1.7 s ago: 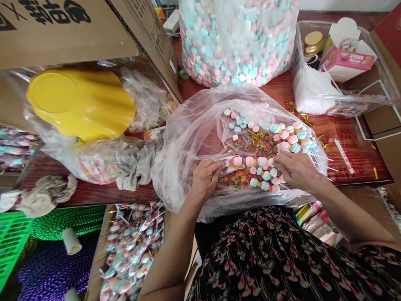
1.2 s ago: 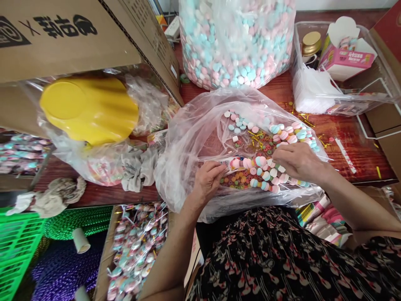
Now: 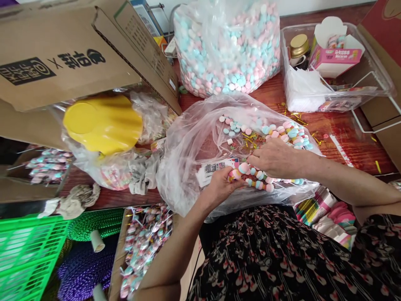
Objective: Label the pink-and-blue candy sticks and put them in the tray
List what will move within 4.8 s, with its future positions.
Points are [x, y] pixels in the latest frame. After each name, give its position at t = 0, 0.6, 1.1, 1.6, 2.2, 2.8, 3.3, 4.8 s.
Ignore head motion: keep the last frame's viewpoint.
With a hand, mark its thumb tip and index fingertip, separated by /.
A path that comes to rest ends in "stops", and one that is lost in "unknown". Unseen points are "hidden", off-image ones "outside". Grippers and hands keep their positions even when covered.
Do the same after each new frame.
pink-and-blue candy stick: [242, 171] [242, 178] [239, 181] [236, 179] [233, 180] [228, 182] [229, 180] [233, 188]
clear printed candy wrapper: [232, 176] [234, 184] [237, 182] [232, 182] [230, 183] [226, 183] [228, 181] [232, 189]
left hand: [246, 183]/[237, 180] [252, 200]/[250, 189] [256, 194]/[251, 188] [243, 188]/[237, 186] [243, 188]/[235, 186] [235, 181]/[227, 183] [230, 178]/[225, 181] [250, 198]/[241, 195]
right hand: [257, 162]/[257, 165] [254, 169]/[258, 171] [247, 182]/[249, 181] [248, 173]/[247, 175] [248, 171]/[248, 173] [239, 180]/[239, 179] [243, 181]/[241, 178] [241, 180]/[244, 184]

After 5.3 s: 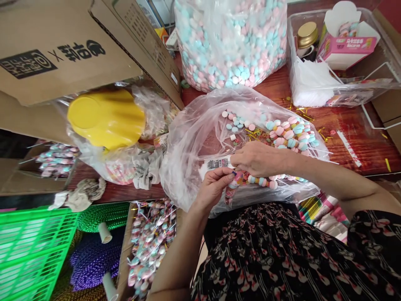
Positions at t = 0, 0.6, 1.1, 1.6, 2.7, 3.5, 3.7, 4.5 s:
pink-and-blue candy stick: [231, 187] [222, 178] [221, 182] [222, 190] [232, 186] [225, 179] [209, 188] [225, 180]
clear printed candy wrapper: [231, 190] [222, 180] [222, 184] [223, 195] [231, 188] [225, 181] [209, 192] [225, 185]
left hand: [235, 175]/[235, 175] [215, 168]/[219, 170] unknown
right hand: [237, 166]/[238, 168] [223, 167]/[223, 174] [222, 172]/[214, 174] [214, 178]/[213, 173] [238, 184]/[241, 187] [236, 159]/[238, 161] [248, 131]/[245, 134] [254, 127]/[247, 131]

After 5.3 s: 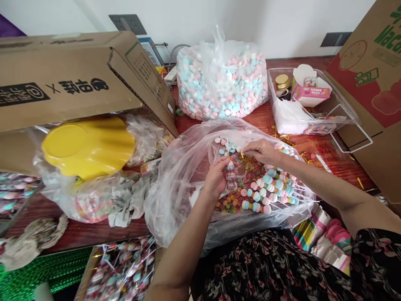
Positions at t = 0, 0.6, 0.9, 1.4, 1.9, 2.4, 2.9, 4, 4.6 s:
pink-and-blue candy stick: [231, 176] [228, 187] [217, 205] [216, 216] [220, 212] [222, 216] [218, 213] [221, 240] [216, 206]
clear printed candy wrapper: [231, 180] [228, 192] [218, 208] [217, 220] [219, 217] [221, 220] [217, 218] [218, 243] [214, 205]
gold twist tie: [242, 154] [228, 162] [215, 184] [217, 195] [222, 194] [225, 200] [224, 199] [234, 218] hidden
left hand: [232, 161]/[229, 160] [229, 174]/[228, 174] [215, 186]/[218, 186] [216, 199]/[218, 200] [221, 197]/[221, 196] [225, 202]/[225, 198] [221, 199]/[222, 202] [235, 236]/[235, 233] [223, 211]/[214, 209]
right hand: [245, 153]/[242, 156] [233, 164]/[228, 163] [228, 185]/[219, 188] [226, 195]/[223, 204] [230, 197]/[216, 199] [231, 197]/[218, 201] [231, 197]/[219, 188] [242, 234]/[240, 232] [230, 212]/[232, 210]

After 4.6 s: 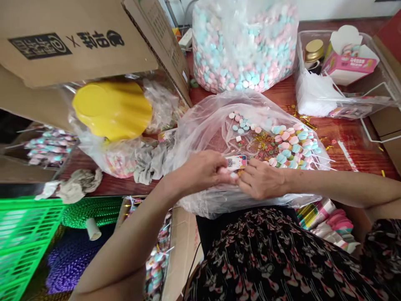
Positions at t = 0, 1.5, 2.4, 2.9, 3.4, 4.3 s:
pink-and-blue candy stick: hidden hidden [300, 132] [295, 133] [291, 134] [252, 156]
left hand: [235, 179]/[225, 177] [193, 194]/[192, 184] [233, 163]/[233, 162] [229, 165]/[230, 163] [228, 165]/[227, 163] [226, 163]/[228, 163]
right hand: [241, 181]/[242, 180] [256, 137]/[255, 144] [318, 139]/[312, 142] [308, 139]/[302, 143] [300, 140]/[298, 144] [279, 154]/[273, 155]

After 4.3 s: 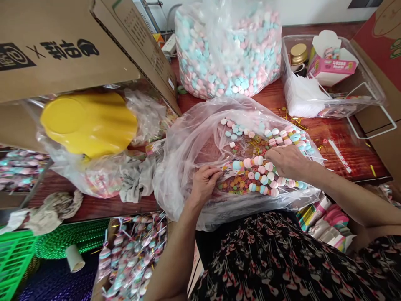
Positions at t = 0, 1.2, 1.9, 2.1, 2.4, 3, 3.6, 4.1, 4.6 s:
pink-and-blue candy stick: [249, 163] [246, 166] [243, 170] [241, 167] [241, 167] [236, 171] [239, 171] [239, 173] [240, 176]
clear printed candy wrapper: [224, 169] [226, 171] [229, 172] [227, 169] [228, 168] [223, 174] [227, 175] [233, 176] [237, 179]
left hand: [222, 172]/[224, 172] [223, 173]/[225, 173] [223, 175]/[226, 176] [220, 175]/[224, 174] [221, 175]/[225, 174] [232, 177]/[228, 176] [240, 180]/[232, 178] [247, 182]/[238, 179] [250, 187]/[246, 180]
right hand: [276, 160]/[269, 160] [265, 164]/[264, 168] [261, 167]/[255, 169] [262, 163]/[256, 165] [263, 164]/[256, 165] [254, 168]/[250, 167] [252, 171]/[252, 170] [248, 172]/[250, 172] [247, 174]/[247, 175]

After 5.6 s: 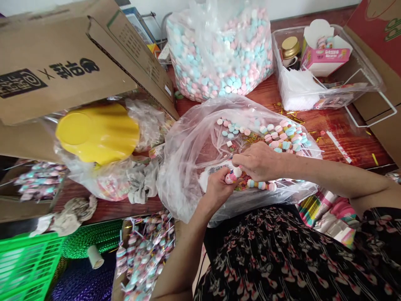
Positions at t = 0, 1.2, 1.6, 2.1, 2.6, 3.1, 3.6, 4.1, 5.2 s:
pink-and-blue candy stick: [233, 175] [231, 176] [226, 178] [230, 178] [227, 204] [227, 188] [226, 188] [216, 191] [233, 184]
clear printed candy wrapper: [230, 178] [231, 179] [226, 180] [231, 182] [226, 209] [226, 190] [225, 190] [217, 195] [232, 187]
left hand: [241, 180]/[233, 180] [232, 167]/[230, 169] [220, 168]/[219, 165] [229, 176]/[233, 171] [237, 186]/[237, 194] [232, 186]/[230, 196] [234, 192]/[237, 194] [216, 179]/[219, 179] [237, 175]/[239, 174]
right hand: [243, 167]/[239, 165] [237, 162]/[237, 164] [224, 173]/[226, 175] [229, 169]/[226, 174] [240, 183]/[230, 186] [232, 183]/[229, 183] [236, 182]/[239, 186] [232, 150]/[234, 147] [240, 175]/[230, 176]

